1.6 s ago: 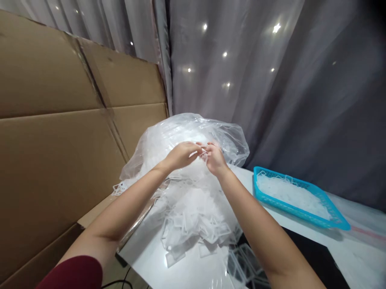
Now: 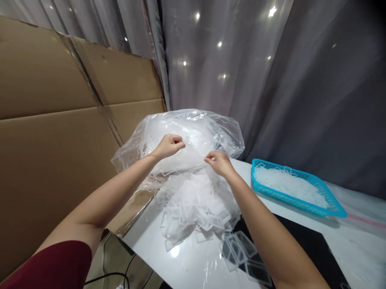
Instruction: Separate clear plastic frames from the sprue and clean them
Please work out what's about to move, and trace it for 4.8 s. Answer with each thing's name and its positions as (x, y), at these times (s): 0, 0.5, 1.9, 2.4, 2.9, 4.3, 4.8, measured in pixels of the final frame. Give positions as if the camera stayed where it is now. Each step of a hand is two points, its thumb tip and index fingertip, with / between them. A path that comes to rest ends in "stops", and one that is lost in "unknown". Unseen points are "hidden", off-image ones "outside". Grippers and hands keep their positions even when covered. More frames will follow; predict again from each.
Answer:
large clear plastic bag of plastic frames: (181, 144) (186, 145) (181, 144) (187, 141) (188, 139) (183, 144) (180, 142)
left hand: (183, 145)/(177, 150) (189, 157)/(182, 159) (189, 155)/(192, 153) (184, 130)/(189, 121) (197, 113)/(203, 115) (194, 157)/(191, 160) (207, 140)/(205, 135)
right hand: (206, 159)/(206, 162) (212, 143)/(211, 147) unknown

